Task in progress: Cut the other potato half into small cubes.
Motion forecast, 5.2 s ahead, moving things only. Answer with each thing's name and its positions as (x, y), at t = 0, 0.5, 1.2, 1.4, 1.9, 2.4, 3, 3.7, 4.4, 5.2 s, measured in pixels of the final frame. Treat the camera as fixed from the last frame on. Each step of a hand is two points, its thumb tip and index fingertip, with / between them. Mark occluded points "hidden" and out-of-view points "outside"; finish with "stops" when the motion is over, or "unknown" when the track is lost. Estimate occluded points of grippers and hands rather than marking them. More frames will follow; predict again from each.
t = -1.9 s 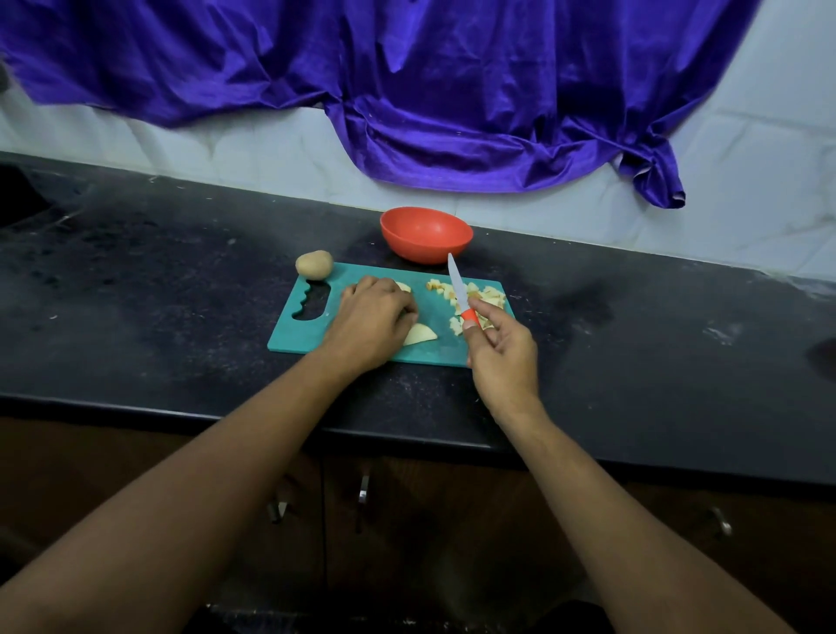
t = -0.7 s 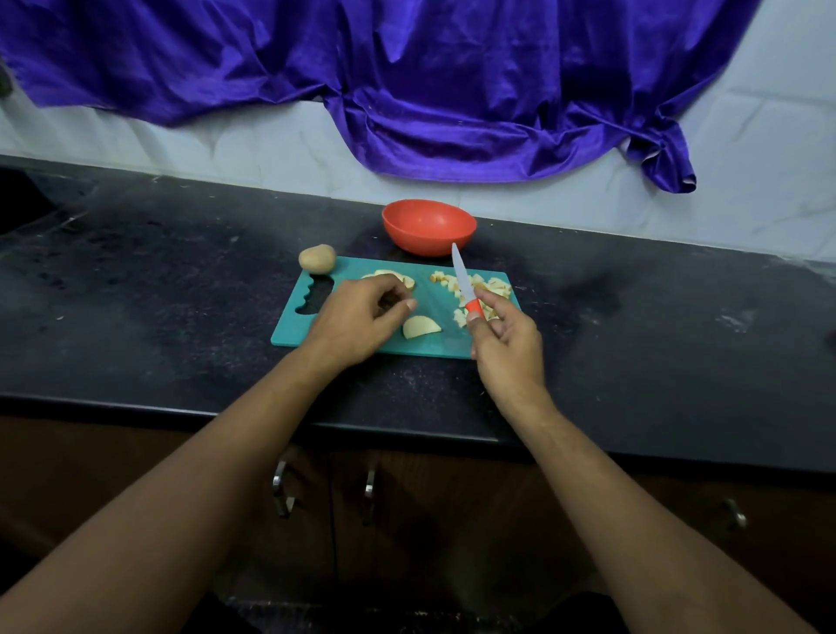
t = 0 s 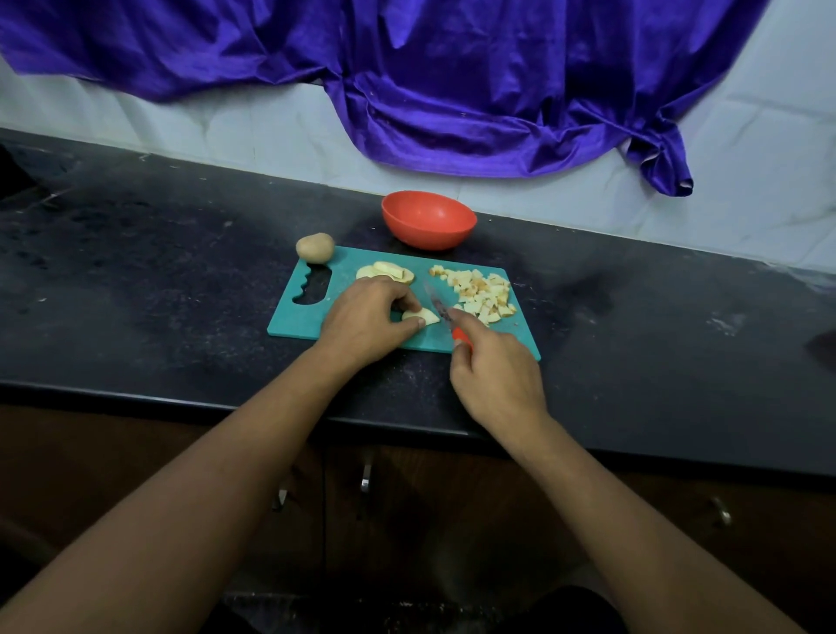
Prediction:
knife with orange handle: (452, 324) (441, 318) (440, 321) (438, 322) (435, 322) (427, 324) (432, 324) (440, 331) (428, 327) (422, 327)
left hand: (421, 317)/(417, 307) (420, 317)/(415, 310) (410, 322)/(414, 308) (409, 319)/(412, 306) (408, 319)/(410, 309) (409, 319)/(410, 310) (420, 317)/(419, 303) (411, 326)/(411, 320) stops
right hand: (460, 335)/(451, 295) (452, 340)/(447, 298) (447, 341)/(443, 302) (444, 342)/(443, 302) (443, 344)/(440, 304) (432, 351)/(431, 304) (438, 345)/(437, 304) (447, 338)/(437, 301) (436, 350)/(430, 308) (434, 349)/(426, 309)

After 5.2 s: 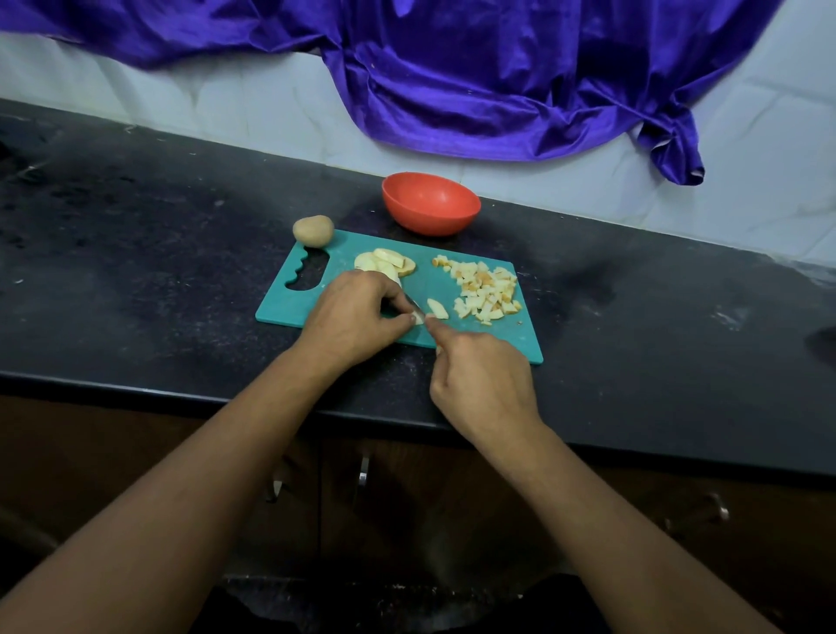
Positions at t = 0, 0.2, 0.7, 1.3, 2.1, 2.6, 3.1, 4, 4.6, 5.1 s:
knife with orange handle: (425, 318) (438, 324) (420, 321) (436, 328) (477, 301) (454, 318) (440, 319) (448, 324) (420, 314) (448, 323)
left hand: (412, 315)/(411, 315) (412, 315)/(410, 313) (404, 315)/(405, 317) (402, 317)/(401, 316) (406, 322)/(433, 308) (428, 321)/(413, 305) (421, 319)/(411, 305) (421, 317)/(410, 302) (415, 313)/(409, 311) (415, 316)/(410, 309)
right hand: (437, 341)/(429, 298) (444, 335)/(436, 300) (430, 345)/(422, 301) (442, 339)/(431, 299) (481, 318)/(482, 285) (457, 327)/(453, 293) (445, 336)/(440, 296) (449, 328)/(443, 292) (426, 344)/(422, 297) (453, 329)/(444, 296)

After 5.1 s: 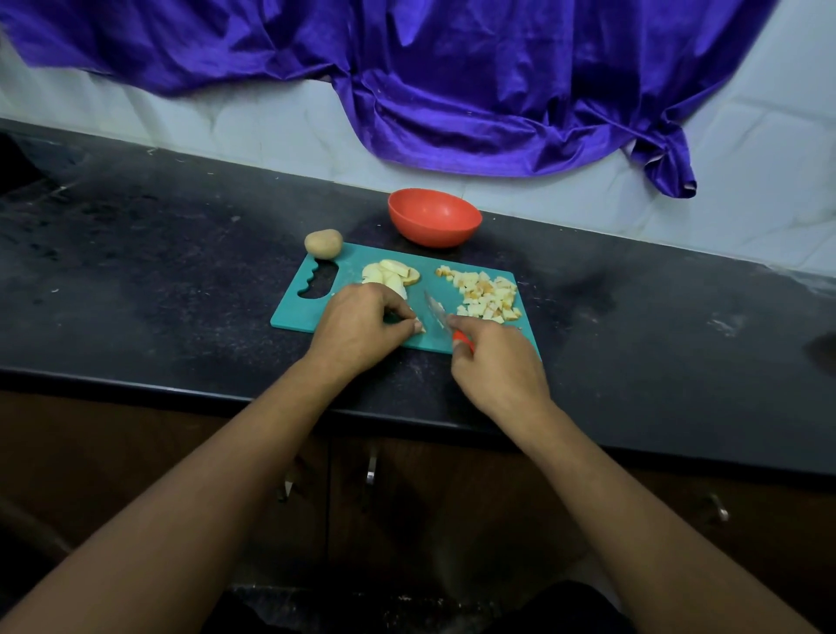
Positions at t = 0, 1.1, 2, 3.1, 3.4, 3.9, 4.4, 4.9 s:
knife with orange handle: (451, 328) (420, 327) (472, 302) (423, 325) (427, 333) (415, 329) (412, 340) (457, 312)
thin potato slice: hidden hidden (394, 284) (406, 320) stops
left hand: (419, 322)/(415, 316) (375, 307)/(382, 291) (407, 291)/(393, 264) (392, 319)/(399, 318) (390, 320)/(393, 320) (388, 319)/(392, 318) (386, 320)/(387, 323) (409, 320)/(424, 302)
right hand: (456, 333)/(447, 303) (436, 348)/(423, 311) (480, 313)/(471, 281) (431, 343)/(426, 304) (434, 342)/(426, 306) (427, 349)/(419, 310) (421, 350)/(408, 314) (460, 326)/(460, 297)

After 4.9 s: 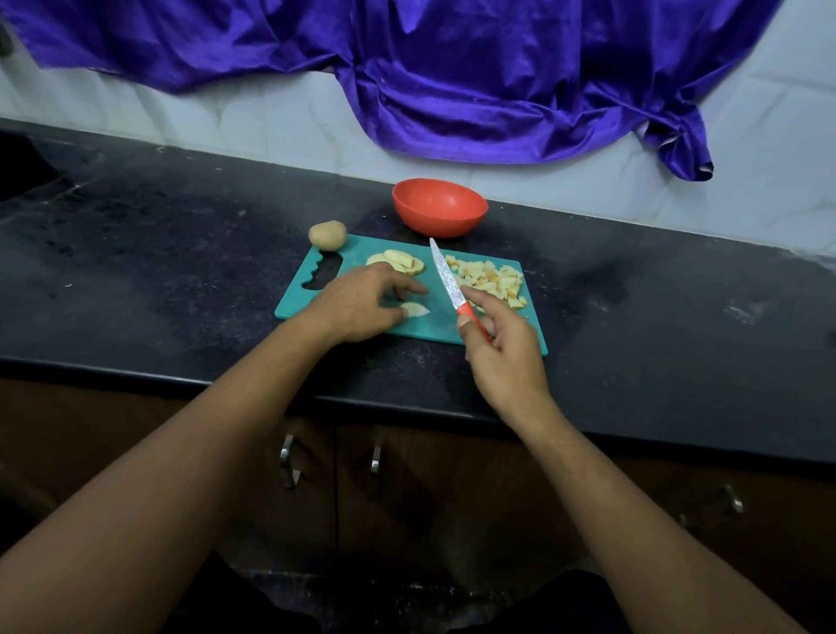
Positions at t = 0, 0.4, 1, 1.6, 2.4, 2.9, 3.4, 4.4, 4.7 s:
knife with orange handle: (460, 301) (461, 302) (450, 302) (441, 318) (443, 322) (440, 320) (436, 325) (441, 326) (442, 322)
thin potato slice: (414, 310) (416, 311) (417, 313) (420, 307) (419, 310) (415, 308) (415, 310) (427, 305) (431, 305)
left hand: (412, 310)/(427, 291) (419, 310)/(424, 302) (413, 310)/(407, 305) (415, 302)/(411, 292) (416, 306)/(413, 311) (406, 303)/(407, 301) (405, 304)/(408, 302) (400, 304)/(399, 303) (383, 291)/(387, 283)
right hand: (462, 315)/(463, 285) (463, 316)/(464, 286) (454, 316)/(458, 326) (443, 326)/(454, 334) (445, 331)/(454, 331) (444, 330)/(454, 342) (437, 332)/(450, 344) (443, 332)/(454, 347) (444, 330)/(455, 346)

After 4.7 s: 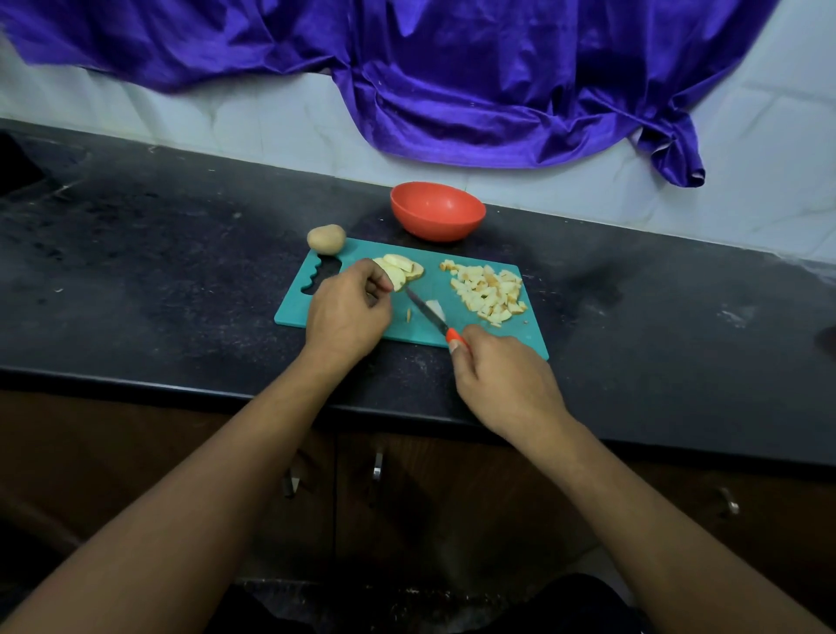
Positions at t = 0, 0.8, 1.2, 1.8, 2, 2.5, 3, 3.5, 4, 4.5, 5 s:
knife with orange handle: (445, 328) (492, 320) (493, 322) (492, 322) (491, 322) (467, 326) (456, 322) (453, 323) (433, 323) (428, 328) (441, 317)
thin potato slice: (434, 311) (466, 299) hidden hidden hidden hidden hidden hidden hidden hidden hidden
thick potato slice: (395, 277) (395, 276) (399, 276) (421, 307) (421, 307) (415, 306) (414, 316) (414, 315) (415, 314) (416, 315) (409, 315)
left hand: (384, 296)/(389, 289) (388, 282)/(392, 258) (411, 292)/(402, 272) (421, 317)/(420, 300) (438, 316)/(415, 298) (414, 306)/(411, 299) (408, 303)/(403, 294) (401, 307)/(407, 286) (413, 309)/(407, 302) (411, 308)/(408, 306) (406, 311)/(403, 303)
right hand: (448, 336)/(458, 352) (498, 330)/(507, 344) (499, 330)/(509, 345) (497, 330)/(508, 347) (498, 331)/(508, 349) (475, 333)/(483, 356) (461, 326)/(470, 347) (459, 328)/(468, 349) (430, 337)/(444, 342) (430, 358)/(441, 341) (440, 327)/(449, 347)

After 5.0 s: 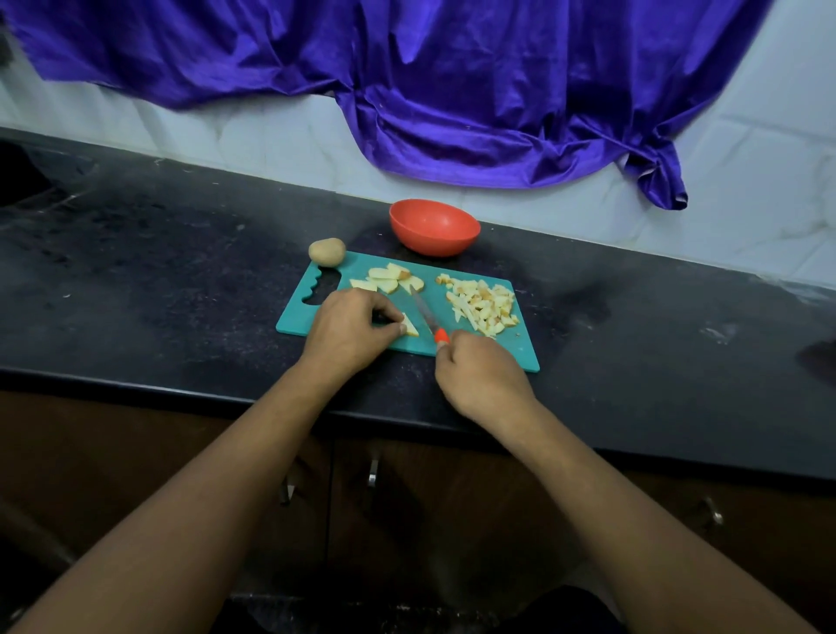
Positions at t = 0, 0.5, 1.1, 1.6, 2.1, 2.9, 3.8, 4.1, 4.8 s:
knife with orange handle: (436, 328) (420, 340) (443, 324) (486, 303) (481, 304) (443, 326) (450, 332) (427, 333) (445, 337)
thick potato slice: (406, 325) (406, 328) (419, 322) (423, 321) (417, 321) (410, 321) (406, 321) stops
left hand: (403, 321)/(400, 314) (401, 324)/(400, 320) (401, 324)/(401, 321) (403, 321)/(444, 312) (419, 324)/(416, 310) (418, 319)/(404, 305) stops
right hand: (435, 338)/(444, 357) (418, 356)/(431, 358) (442, 327)/(443, 355) (487, 320)/(477, 346) (482, 318)/(473, 349) (441, 336)/(453, 354) (445, 346)/(457, 364) (423, 350)/(439, 359) (443, 345)/(455, 367)

